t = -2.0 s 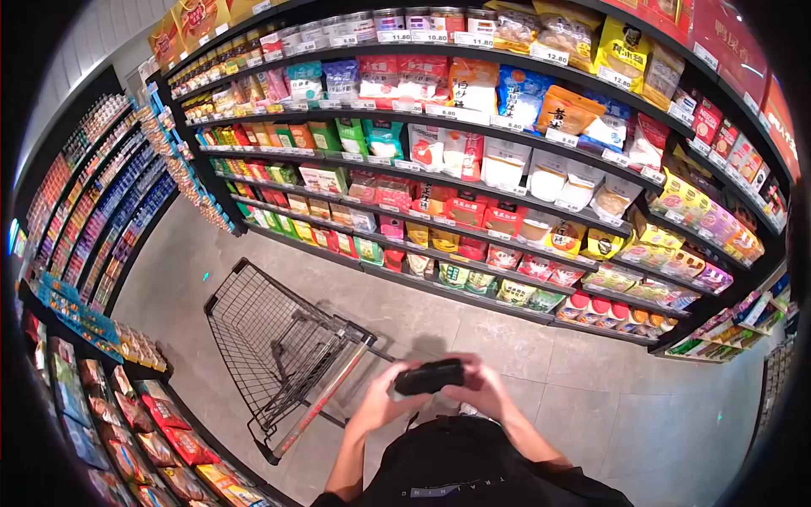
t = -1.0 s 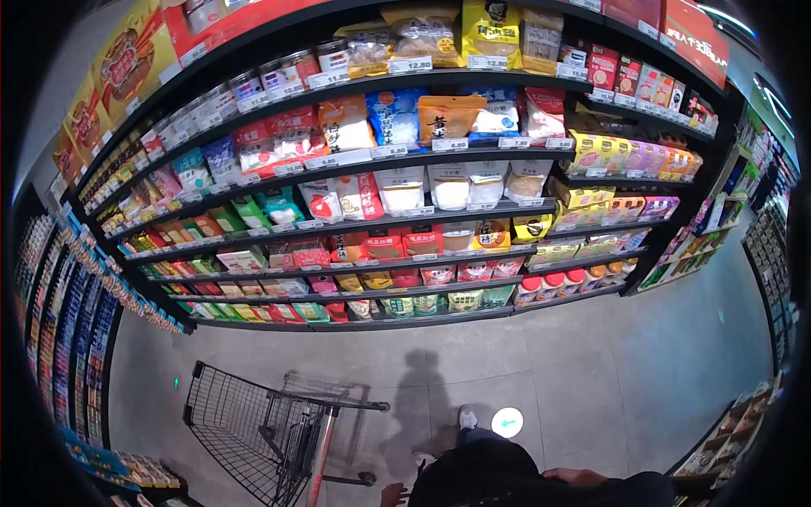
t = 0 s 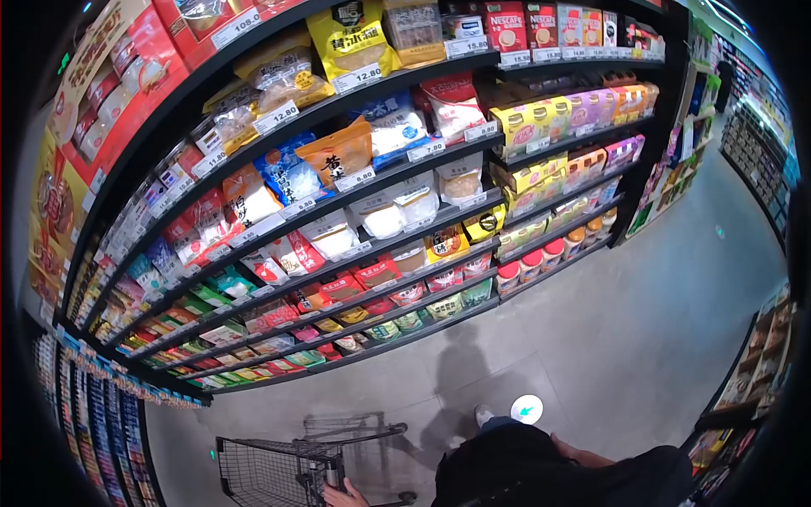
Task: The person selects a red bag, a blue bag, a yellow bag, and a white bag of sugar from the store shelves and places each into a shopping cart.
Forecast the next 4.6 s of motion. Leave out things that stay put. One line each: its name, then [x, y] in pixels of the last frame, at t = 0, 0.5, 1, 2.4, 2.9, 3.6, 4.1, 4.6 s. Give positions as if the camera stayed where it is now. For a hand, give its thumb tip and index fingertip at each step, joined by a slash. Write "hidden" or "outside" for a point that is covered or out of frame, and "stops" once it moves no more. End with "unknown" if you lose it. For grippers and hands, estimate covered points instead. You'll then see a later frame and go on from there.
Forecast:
black wire shopping cart: [281, 474] [286, 478] [301, 473] [323, 469] stops
red and white Taikoo sugar bag: [454, 105] [454, 105] [454, 105] [454, 105] [454, 102] [471, 122] [463, 96] [459, 164]
left hand: [350, 480]/[326, 482] [352, 483]/[345, 488] [367, 474]/[355, 479] [432, 230]/[430, 221] [458, 116]/[433, 108] [459, 133]/[455, 112] [456, 102]/[443, 91] [481, 189]/[441, 164]
right hand: [547, 435]/[534, 445] [509, 404]/[519, 403] [478, 391]/[478, 387] [462, 103]/[464, 98] [466, 106]/[466, 99] [490, 125]/[483, 108] [484, 99]/[477, 91] [481, 161]/[469, 160]

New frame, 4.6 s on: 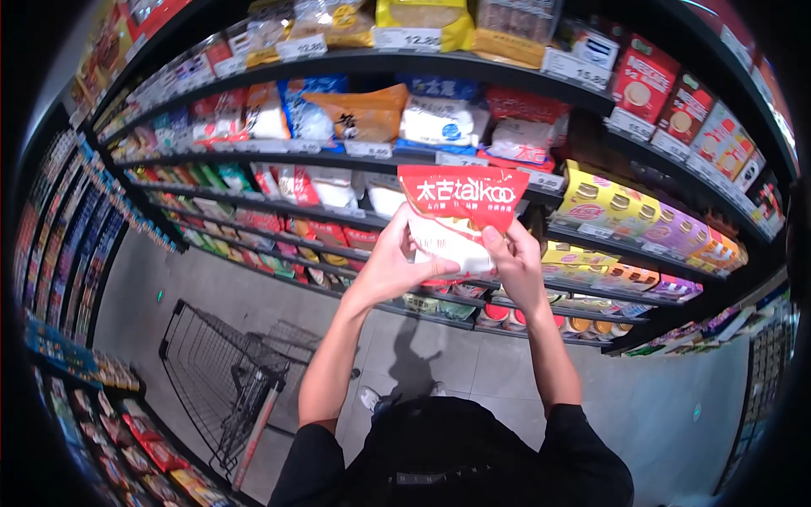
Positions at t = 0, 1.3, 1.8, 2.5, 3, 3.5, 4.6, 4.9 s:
red and white Taikoo sugar bag: [460, 219] [195, 366] [238, 373] [247, 357] [255, 353] [254, 359] [237, 354] [237, 354]
left hand: [458, 269]/[439, 204] [191, 363]/[196, 362] [236, 372]/[240, 376] [249, 360]/[249, 358] [267, 355]/[259, 352] [257, 359]/[257, 356] [219, 340]/[213, 340] [261, 331]/[257, 323]
right hand: [487, 234]/[478, 221] [211, 361]/[212, 361] [242, 368]/[245, 367] [248, 367]/[259, 368] [251, 367]/[259, 367] [258, 359]/[256, 352] [362, 365]/[363, 355] [382, 345]/[382, 338]

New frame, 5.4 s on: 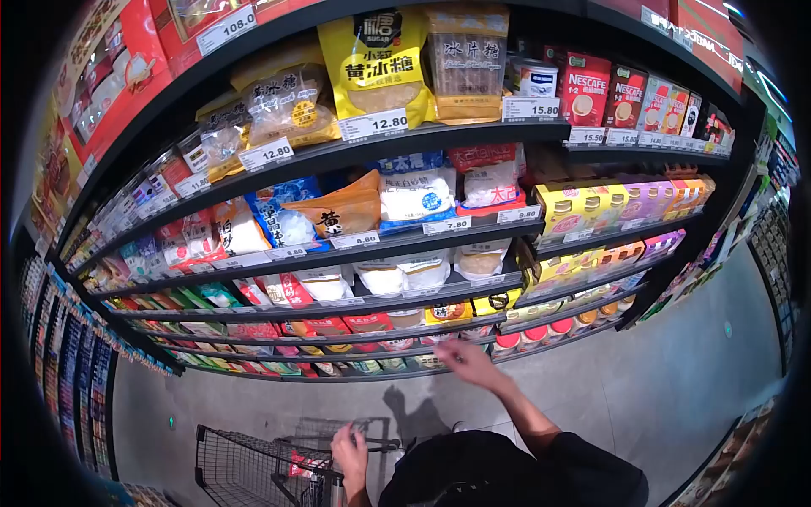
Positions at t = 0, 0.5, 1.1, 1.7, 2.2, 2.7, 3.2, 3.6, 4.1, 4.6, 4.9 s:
blue and white sugar bag: [417, 189] [410, 189] [418, 185] [428, 184] [427, 185] [430, 185] [431, 185] [431, 185] [435, 195] [454, 211] [442, 253]
left hand: [357, 432]/[351, 425] [384, 248]/[380, 228] [383, 224]/[373, 206] [420, 205]/[386, 183] [405, 175]/[396, 171] [413, 189]/[399, 172] [420, 202]/[399, 173] [422, 212]/[399, 182] [422, 220]/[398, 197] [429, 232]/[413, 205] [405, 287]/[387, 254]
right hand: [441, 355]/[439, 351] [425, 173]/[431, 160] [429, 183]/[427, 181] [448, 175]/[445, 179] [453, 175]/[448, 178] [455, 191]/[462, 200] [454, 190]/[455, 199] [454, 193]/[448, 192] [456, 208]/[453, 203] [479, 222]/[470, 201] [471, 264]/[453, 242]

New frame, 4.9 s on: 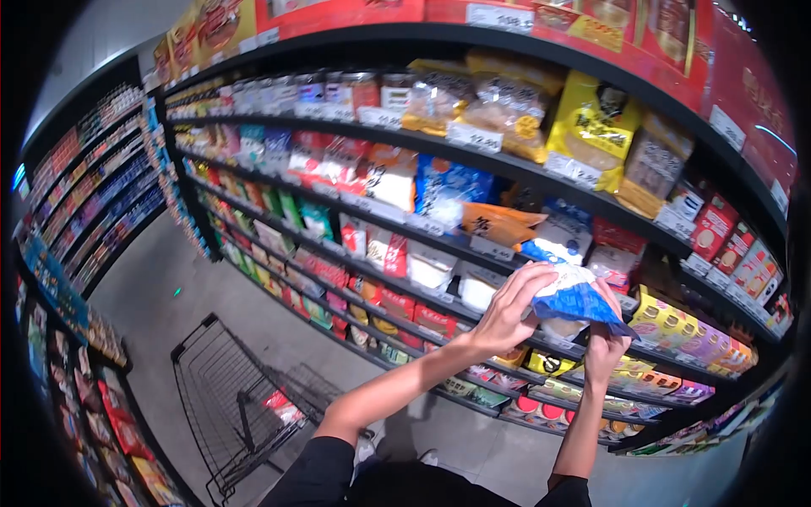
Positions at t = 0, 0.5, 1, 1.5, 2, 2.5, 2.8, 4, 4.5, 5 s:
blue and white sugar bag: [574, 298] [254, 341] [237, 399] [268, 427] [264, 426] [257, 415] [259, 415] [276, 415] stops
left hand: [539, 309]/[553, 276] [264, 363]/[251, 339] [227, 403]/[229, 404] [268, 436]/[267, 436] [276, 426]/[262, 426] [272, 404]/[274, 403] [280, 380]/[279, 375] [332, 323]/[241, 168] [509, 269]/[440, 75] [362, 266]/[345, 142]
right hand: [594, 316]/[594, 293] [287, 339]/[290, 337] [241, 392]/[247, 392] [268, 417]/[271, 413] [250, 416]/[250, 414] [264, 405]/[261, 400] [323, 401]/[320, 395] [461, 421]/[456, 413] [436, 411]/[433, 403] [443, 398]/[440, 390]

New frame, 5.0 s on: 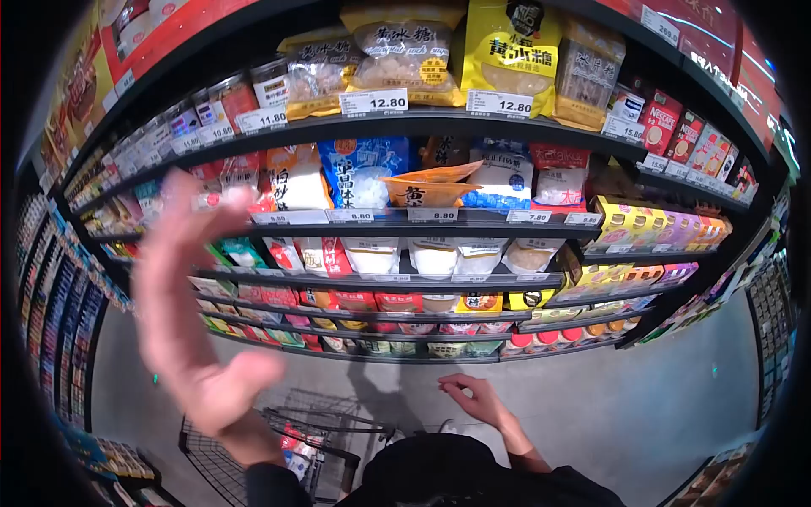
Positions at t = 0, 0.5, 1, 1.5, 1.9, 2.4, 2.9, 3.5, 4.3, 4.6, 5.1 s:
orange-yellow rock sugar bag: [428, 193] [428, 193] [427, 193] [424, 196] [425, 195] [426, 194] [427, 193] [424, 196] [437, 270] [409, 316] [346, 343]
orange-yellow rock sugar bag: [442, 174] [442, 174] [446, 174] [443, 161] stops
left hand: [298, 365]/[197, 190] [386, 211]/[367, 178] [398, 198]/[388, 181] [397, 198]/[387, 185] [401, 202]/[392, 178] [400, 208]/[392, 175] [401, 203]/[391, 169] [400, 200]/[396, 185] [409, 286]/[408, 262] [407, 361]/[398, 332] [337, 378]/[339, 355]
right hand: [448, 386]/[442, 379] [486, 233]/[493, 206] [478, 200]/[467, 177] [456, 161]/[461, 160] [466, 140]/[479, 134] [442, 156]/[450, 133] [449, 148]/[464, 137] [451, 210]/[448, 187] [473, 275]/[461, 261] [440, 320]/[432, 313] [386, 340]/[375, 329]

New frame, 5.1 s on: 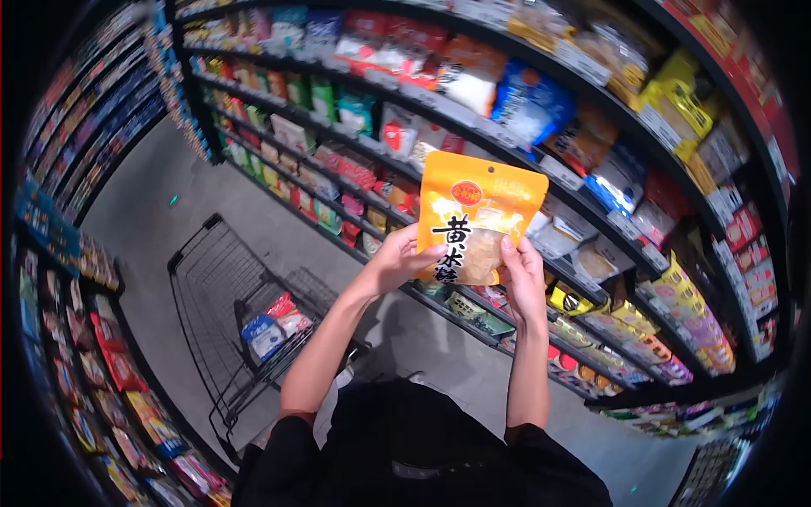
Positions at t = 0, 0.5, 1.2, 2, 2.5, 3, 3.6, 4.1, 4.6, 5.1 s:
orange-yellow rock sugar bag: [475, 221] [187, 263] [213, 317] [208, 306] [234, 316] [245, 315] [243, 303] stops
left hand: [444, 249]/[450, 231] [248, 276]/[251, 261] [243, 346]/[242, 342] [231, 341]/[230, 337] [256, 346]/[256, 345] [263, 345]/[258, 349] [262, 303]/[258, 295] [243, 315]/[247, 312] [246, 325]/[250, 325] [245, 328]/[250, 326]
right hand: [505, 239]/[493, 227] [286, 254]/[287, 254] [268, 327]/[271, 325] [272, 327]/[274, 324] [271, 331]/[273, 327] [272, 331]/[275, 327] [299, 356]/[311, 356] [283, 321]/[300, 329] [287, 325]/[302, 332] [290, 330]/[305, 337]

